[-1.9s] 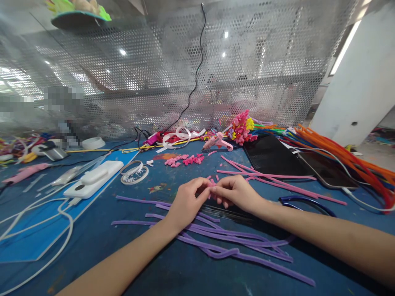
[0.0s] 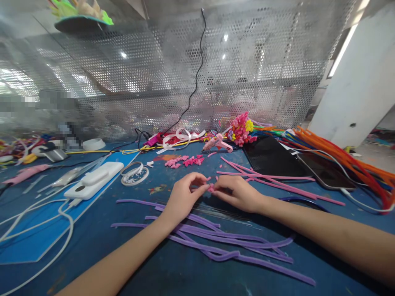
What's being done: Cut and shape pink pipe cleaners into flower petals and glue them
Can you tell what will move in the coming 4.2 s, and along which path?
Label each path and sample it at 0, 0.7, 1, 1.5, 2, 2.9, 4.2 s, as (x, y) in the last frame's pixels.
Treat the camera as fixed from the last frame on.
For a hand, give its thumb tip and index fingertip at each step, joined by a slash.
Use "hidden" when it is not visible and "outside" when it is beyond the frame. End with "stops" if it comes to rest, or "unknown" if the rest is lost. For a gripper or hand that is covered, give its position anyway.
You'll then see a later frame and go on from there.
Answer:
short pink pipe cleaner petal: (210, 188) (208, 186) (211, 188) (209, 188) (212, 192) hidden (197, 175)
blue-handled scissors: (293, 200) (293, 200) (293, 200) (293, 200) (293, 200) (293, 200) (262, 197)
left hand: (209, 185)/(207, 183) (210, 192)/(209, 198) (212, 192)/(211, 200) (211, 189)/(210, 202) (210, 193)/(207, 203) (209, 196)/(206, 210) (200, 180)/(200, 179)
right hand: (214, 193)/(214, 195) (215, 193)/(208, 198) (214, 194)/(210, 198) (213, 190)/(214, 195) (214, 194)/(219, 198) (217, 197)/(221, 200) (254, 202)/(255, 192)

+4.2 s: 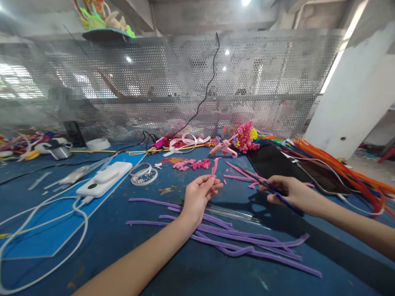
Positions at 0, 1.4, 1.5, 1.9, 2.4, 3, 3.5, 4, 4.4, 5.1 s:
short pink pipe cleaner petal: (214, 174) (229, 185) (228, 186) (225, 188) (187, 163) (180, 167) hidden hidden hidden hidden
blue-handled scissors: (276, 193) (262, 204) (262, 202) (260, 203) (287, 199) (300, 213) stops
long pink pipe cleaner: (262, 181) (262, 181) (262, 181) (262, 181) (262, 181) (262, 181) (262, 181) (262, 181) (271, 178) (277, 181)
left hand: (217, 179)/(215, 178) (231, 189)/(231, 190) (230, 189)/(230, 189) (229, 188)/(228, 190) (186, 166)/(190, 155) (176, 170)/(178, 170) (209, 165)/(211, 166) (224, 167)/(229, 166) (231, 170)/(238, 167) (240, 173)/(241, 167)
right hand: (266, 200)/(264, 192) (247, 211)/(256, 216) (247, 208)/(261, 217) (243, 201)/(264, 213) (285, 203)/(290, 199) (309, 255)/(290, 238) unknown

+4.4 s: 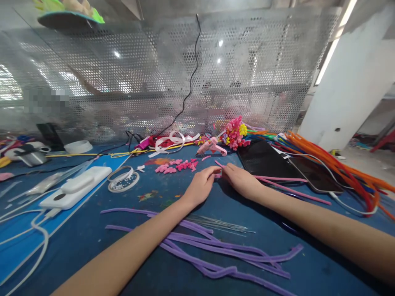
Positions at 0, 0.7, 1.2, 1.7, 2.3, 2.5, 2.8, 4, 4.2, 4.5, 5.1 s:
long pink pipe cleaner: (262, 178) (267, 183) (265, 182) (266, 181) (264, 180) (264, 183) (264, 183) (271, 186) (273, 185) (266, 180) (269, 182)
left hand: (215, 175)/(224, 170) (224, 177)/(227, 170) (218, 174)/(212, 169) (220, 178)/(219, 169) (226, 179)/(225, 171) (221, 174)/(220, 166) (221, 173)/(220, 170) (224, 175)/(210, 173) (223, 174)/(209, 173) (225, 175)/(211, 174) (222, 173)/(208, 171)

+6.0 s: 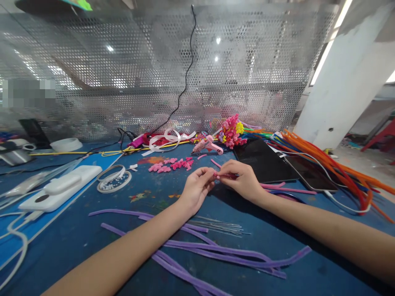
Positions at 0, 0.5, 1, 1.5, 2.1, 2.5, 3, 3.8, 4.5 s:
long pink pipe cleaner: (263, 185) (265, 186) (275, 182) (232, 189) (264, 187) (267, 185) (266, 185) (234, 184) (233, 187)
left hand: (215, 171)/(211, 172) (220, 176)/(209, 171) (221, 178)/(205, 171) (219, 173)/(217, 174) (219, 172)/(217, 177) (219, 174)/(213, 178) (218, 175)/(212, 178) (219, 171)/(218, 170) (218, 171)/(217, 172)
right hand: (219, 177)/(218, 178) (217, 175)/(218, 175) (218, 173)/(221, 178) (218, 173)/(222, 177) (220, 172)/(221, 176) (218, 175)/(219, 177) (218, 174)/(219, 176) (220, 168)/(221, 171) (220, 170)/(220, 175)

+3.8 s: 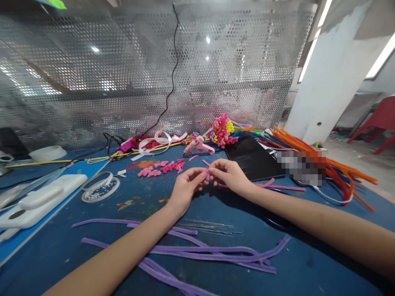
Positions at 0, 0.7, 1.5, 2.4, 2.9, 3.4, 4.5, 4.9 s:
long pink pipe cleaner: (223, 186) (222, 189) (202, 189) (202, 190) (203, 183) (204, 182) (208, 176) (213, 200)
left hand: (207, 174)/(207, 172) (205, 174)/(206, 174) (189, 164)/(188, 170) (196, 169)/(195, 171) (195, 170)/(193, 171) (196, 171)/(193, 171) (206, 181)/(207, 179) (209, 178)/(209, 181)
right hand: (208, 170)/(210, 173) (207, 173)/(209, 177) (208, 198)/(198, 200) (201, 191)/(210, 199) (205, 177)/(213, 197) (206, 187)/(219, 207) (206, 176)/(216, 193) (210, 176)/(202, 175)

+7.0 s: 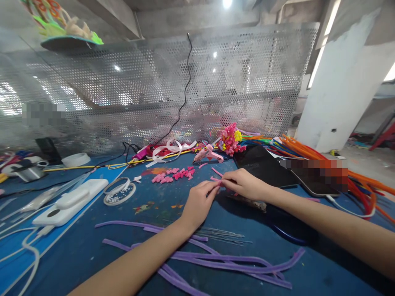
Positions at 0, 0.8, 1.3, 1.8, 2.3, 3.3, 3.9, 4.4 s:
long pink pipe cleaner: (218, 182) (214, 183) (217, 183) (216, 184) (215, 185) (225, 192) stops
left hand: (219, 189)/(225, 187) (214, 183)/(216, 190) (217, 181)/(219, 185) (216, 182)/(217, 185) (216, 183)/(216, 187) (215, 203)/(225, 200) stops
right hand: (222, 183)/(224, 190) (216, 186)/(219, 190) (222, 182)/(218, 184) (221, 185)/(218, 187) (220, 187)/(219, 190) (229, 202)/(236, 199) stops

